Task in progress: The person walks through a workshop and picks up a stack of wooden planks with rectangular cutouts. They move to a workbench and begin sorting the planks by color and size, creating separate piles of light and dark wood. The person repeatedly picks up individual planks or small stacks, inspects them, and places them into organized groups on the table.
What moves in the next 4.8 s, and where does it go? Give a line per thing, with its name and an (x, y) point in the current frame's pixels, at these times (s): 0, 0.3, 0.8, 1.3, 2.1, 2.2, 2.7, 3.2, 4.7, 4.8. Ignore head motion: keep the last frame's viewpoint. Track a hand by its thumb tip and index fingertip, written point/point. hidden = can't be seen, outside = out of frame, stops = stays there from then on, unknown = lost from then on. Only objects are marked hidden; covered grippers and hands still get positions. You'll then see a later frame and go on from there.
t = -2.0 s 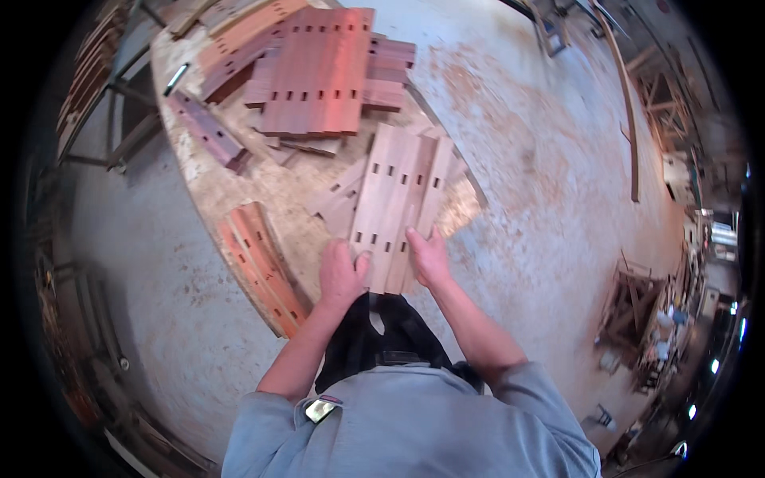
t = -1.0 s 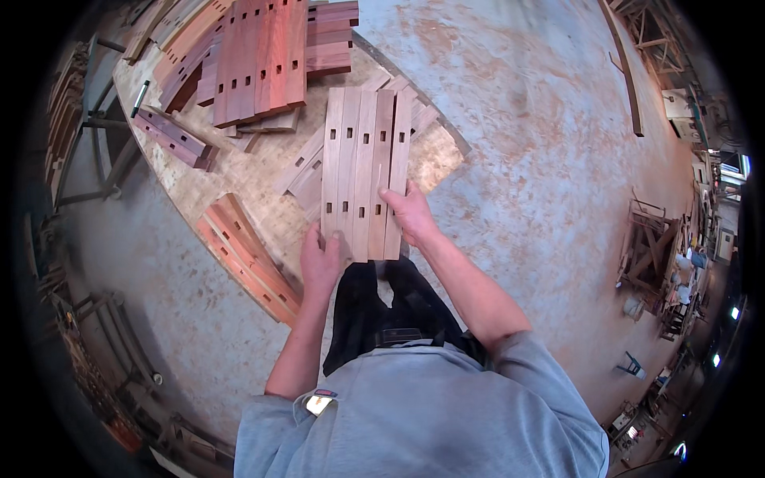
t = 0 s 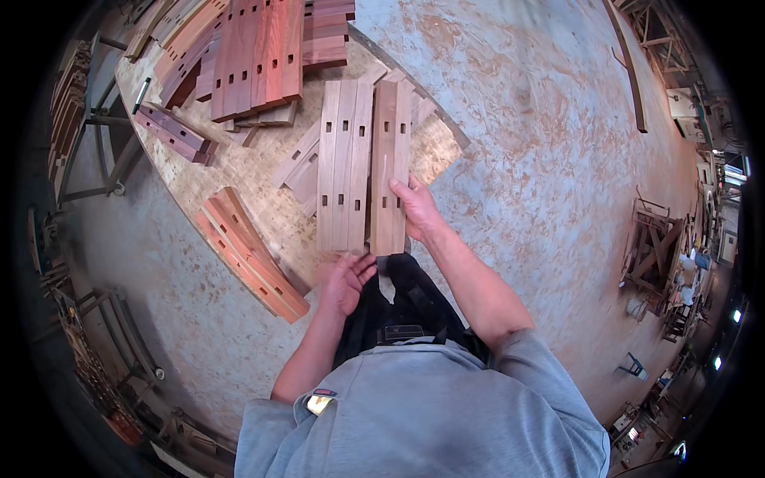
bunch of pale slotted planks: (362, 165) (362, 164) (367, 164) (361, 166) (365, 164) (371, 165) (419, 178) (405, 168) (374, 155) (375, 156)
left hand: (349, 253)/(356, 253) (366, 250)/(377, 249) (365, 249)/(373, 249) (328, 266)/(327, 264) (340, 195)/(326, 197) (344, 197)/(329, 196) (388, 207)/(371, 193) (375, 203)/(358, 194) (341, 186)/(328, 183) (342, 186)/(328, 183)
right hand: (390, 180)/(386, 172) (398, 180)/(390, 179) (414, 175)/(398, 181) (393, 179)/(391, 175) (387, 183)/(385, 173) (391, 185)/(391, 174) (437, 202)/(434, 193) (424, 193)/(422, 184) (390, 175)/(390, 170) (389, 174)/(389, 169)

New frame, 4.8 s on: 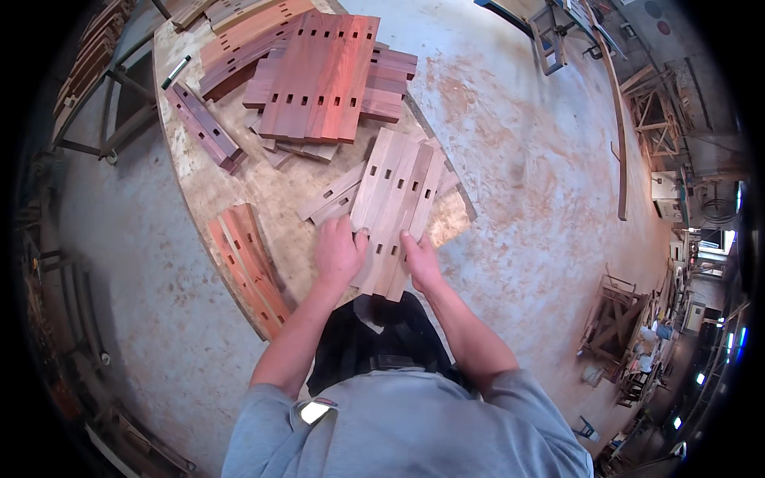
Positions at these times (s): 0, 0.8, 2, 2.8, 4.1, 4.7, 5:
bunch of pale slotted planks: (394, 213) (387, 205) (385, 207) (384, 218) (385, 214) (388, 233) (400, 237)
left hand: (361, 233)/(348, 227) (406, 275)/(375, 247) (415, 259)/(395, 270) (404, 218)/(406, 214) (401, 212)/(403, 219) (407, 248)/(410, 258) (421, 246)/(427, 256)
right hand: (403, 232)/(401, 226) (396, 224)/(388, 229) (419, 195)/(397, 190) (386, 196)/(354, 185) (371, 191)/(351, 170) (385, 203)/(371, 191) (394, 203)/(375, 199)

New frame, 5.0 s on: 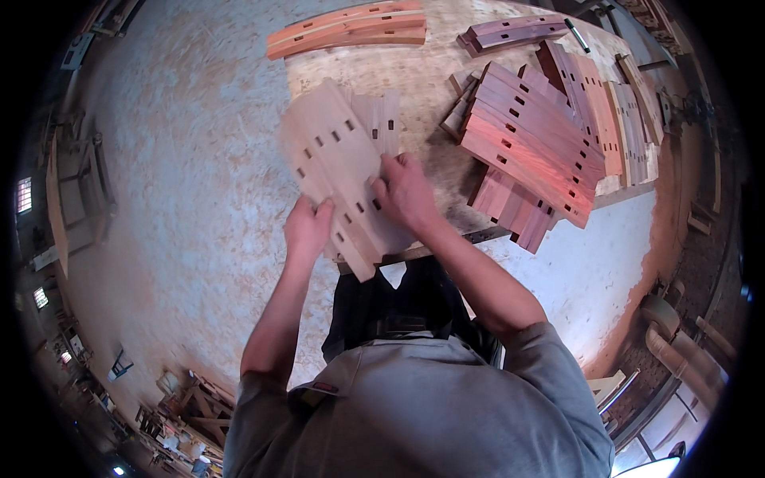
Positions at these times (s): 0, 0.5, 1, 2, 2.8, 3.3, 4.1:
bunch of pale slotted planks: (343, 177) (319, 233) (373, 188) (463, 181) stops
bunch of dark red slotted planks: (533, 141) (533, 141) (533, 141) (533, 141) (527, 140) (511, 143) (515, 165)
left hand: (329, 202)/(317, 209) (304, 268)/(306, 272) (331, 211)/(317, 213) (450, 232)/(450, 217) (529, 219)/(504, 194) (541, 197)/(538, 190) (524, 208)/(524, 205)
right hand: (376, 181)/(384, 166) (341, 239)/(342, 215) (378, 183)/(386, 163) (556, 253)/(560, 243) (567, 127)/(574, 114) (545, 115)/(550, 114) (561, 136)/(559, 138)

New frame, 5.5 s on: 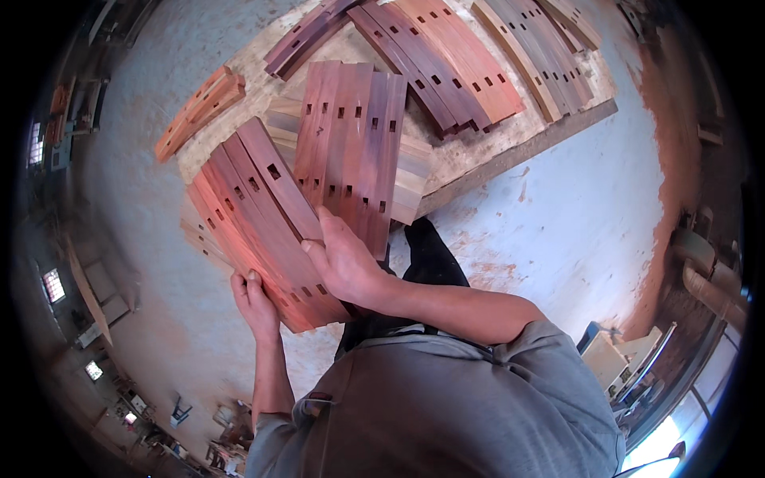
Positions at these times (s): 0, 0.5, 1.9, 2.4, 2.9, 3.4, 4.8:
bunch of dark red slotted planks: (265, 227) (257, 212) (343, 158) (352, 160) (357, 159) (348, 170) (345, 161)
left hand: (250, 274)/(254, 266) (233, 256)/(236, 253) (298, 170)/(294, 164) (304, 181)/(303, 161) (317, 196)/(308, 165) (314, 221)/(298, 184) (317, 211)/(301, 180)
right hand: (309, 244)/(323, 209) (301, 240)/(319, 207) (374, 184)/(396, 173) (384, 181)/(404, 182) (381, 173)/(394, 167) (369, 190)/(381, 169) (368, 177)/(388, 153)

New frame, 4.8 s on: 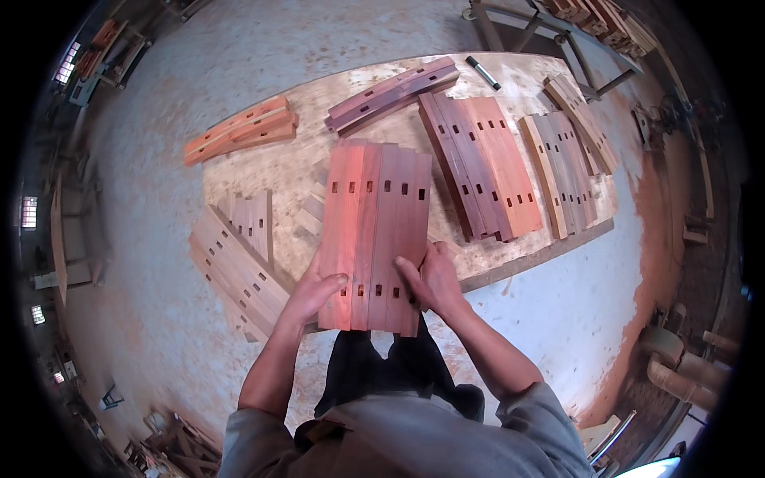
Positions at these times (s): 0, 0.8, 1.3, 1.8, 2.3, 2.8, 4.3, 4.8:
pair of orange slotted planks: (238, 127) (238, 127) (238, 127) (250, 130) (248, 97) (401, 77) (166, 208) (230, 346)
left hand: (344, 279)/(331, 243) (334, 262)/(321, 237) (250, 176)/(236, 148) (229, 154)/(230, 121) (228, 129)/(223, 112) (378, 99)/(365, 84) (177, 264)/(156, 239) (280, 342)/(268, 336)
right hand: (401, 262)/(419, 243) (399, 261)/(418, 240) (410, 267)/(424, 248) (408, 269)/(425, 245) (404, 270)/(424, 244) (399, 269)/(423, 247) (389, 259)/(412, 249) (386, 255)/(409, 243)

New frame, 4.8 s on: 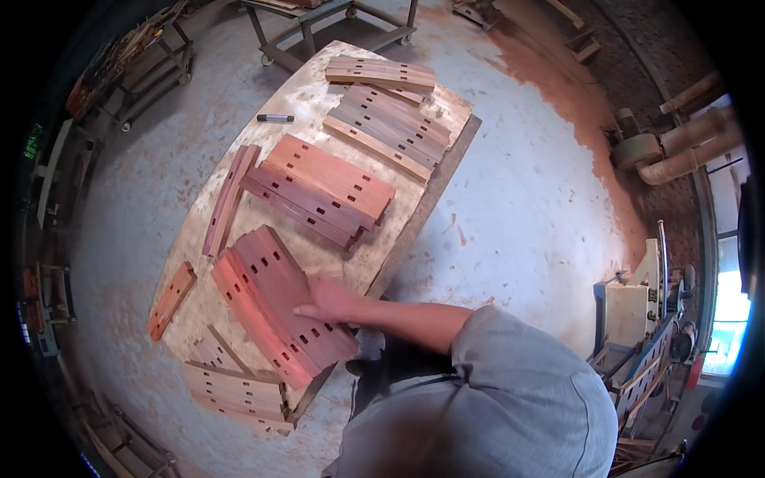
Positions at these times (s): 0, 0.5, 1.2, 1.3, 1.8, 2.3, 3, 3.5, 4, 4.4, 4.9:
pair of orange slotted planks: (275, 448) (354, 468) outside outside outside outside (188, 439) (132, 410) (105, 373) (85, 353) (61, 323)
left hand: (308, 419)/(300, 421) (371, 464)/(368, 468) (390, 475)/outside (384, 475)/outside outside outside (200, 439)/(205, 444) (141, 406)/(144, 412) (112, 371)/(115, 377) (92, 353)/(93, 357) (66, 325)/(68, 331)
right hand: (299, 310)/(314, 287) (326, 271)/(343, 265) (324, 259)/(339, 236) (323, 259)/(337, 234) (235, 387)/(226, 368) (210, 409)/(209, 399) (141, 337)/(147, 333) (139, 319)/(146, 321) (80, 274)/(84, 273) (86, 277)/(89, 279) (71, 248)/(74, 249)

